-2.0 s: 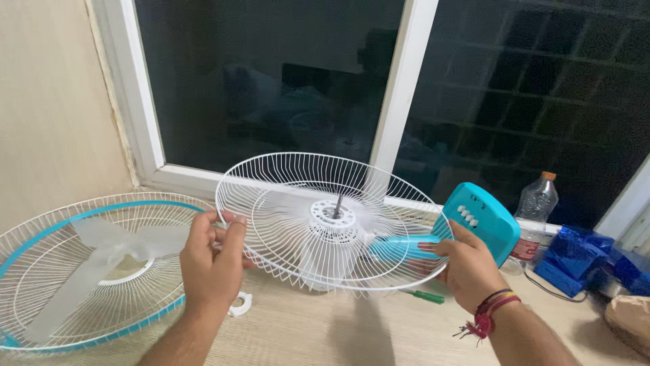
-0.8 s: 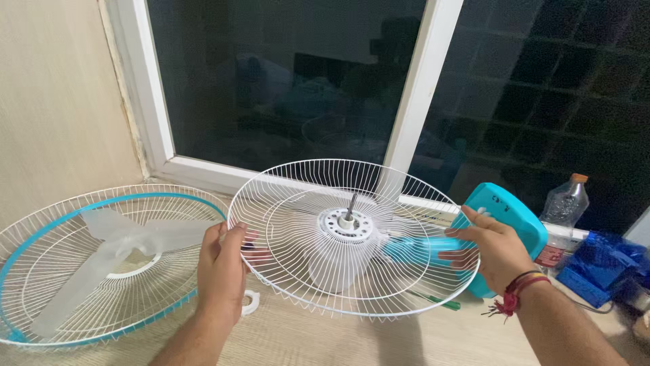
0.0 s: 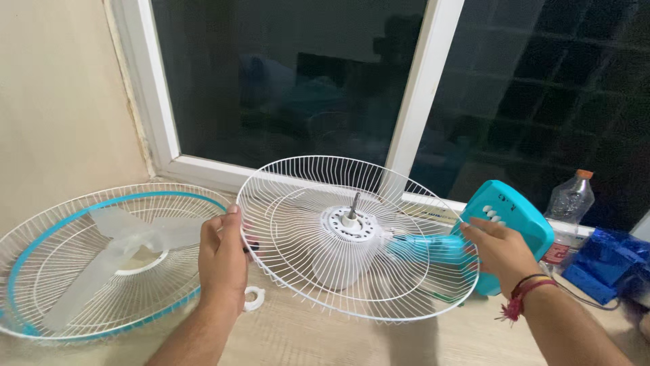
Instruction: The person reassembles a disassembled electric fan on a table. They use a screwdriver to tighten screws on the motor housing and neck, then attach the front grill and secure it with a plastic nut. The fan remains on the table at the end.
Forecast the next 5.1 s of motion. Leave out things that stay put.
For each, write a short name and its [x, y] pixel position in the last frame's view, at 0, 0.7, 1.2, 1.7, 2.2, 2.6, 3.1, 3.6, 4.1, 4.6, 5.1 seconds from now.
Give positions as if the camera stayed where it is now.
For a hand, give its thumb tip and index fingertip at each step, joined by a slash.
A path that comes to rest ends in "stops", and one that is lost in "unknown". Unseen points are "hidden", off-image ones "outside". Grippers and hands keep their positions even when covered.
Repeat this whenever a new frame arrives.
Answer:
white wire rear fan grill: [353, 234] [368, 231] [356, 232] [360, 230] [358, 237] [366, 237] [360, 241] stops
white plastic lock nut: [253, 298] [267, 292] [239, 243] [202, 176] [379, 195] [375, 194] [355, 218] stops
left hand: [232, 210]/[235, 219] [274, 308]/[273, 278] [265, 293]/[259, 265] [227, 178]/[196, 154] [372, 212]/[382, 166] [283, 186]/[278, 175] [342, 234]/[345, 194] [341, 247]/[329, 226] [346, 251]/[334, 229] [351, 230]/[338, 223] [339, 227]/[336, 221]
right hand: [465, 225]/[470, 221] [258, 227]/[262, 217] [340, 219]/[347, 205] [360, 205]/[363, 195] [382, 192]/[383, 184] [377, 190]/[375, 188] [366, 216]/[359, 212] [360, 234]/[360, 216] [356, 238]/[359, 219] [352, 235]/[364, 209] [352, 238]/[359, 217]

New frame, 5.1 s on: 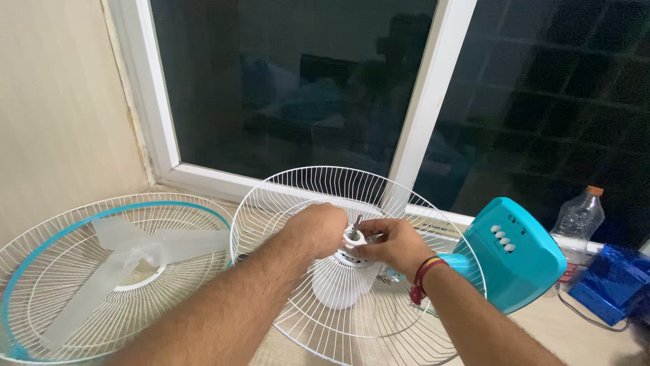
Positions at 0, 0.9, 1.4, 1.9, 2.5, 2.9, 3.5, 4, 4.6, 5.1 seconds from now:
left hand: [337, 244]/[335, 236] [332, 235]/[332, 232] [334, 245]/[334, 225] [342, 251]/[334, 223] [346, 244]/[334, 219] [349, 262]/[335, 221] [338, 237]/[337, 221] [347, 260]/[335, 232] [333, 250]/[332, 239] [337, 237]/[339, 232]
right hand: [350, 255]/[358, 231] [354, 257]/[360, 232] [374, 250]/[366, 242] [376, 248]/[373, 247] [383, 254]/[370, 228] [381, 251]/[368, 234] [376, 253]/[368, 218] [361, 260]/[368, 255] [371, 256]/[369, 250] [364, 256]/[361, 253]

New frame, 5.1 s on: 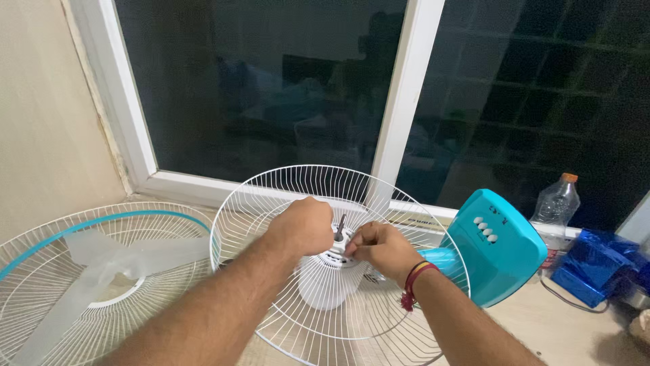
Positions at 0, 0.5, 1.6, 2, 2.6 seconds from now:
left hand: [321, 237]/[323, 232] [321, 228]/[321, 220] stops

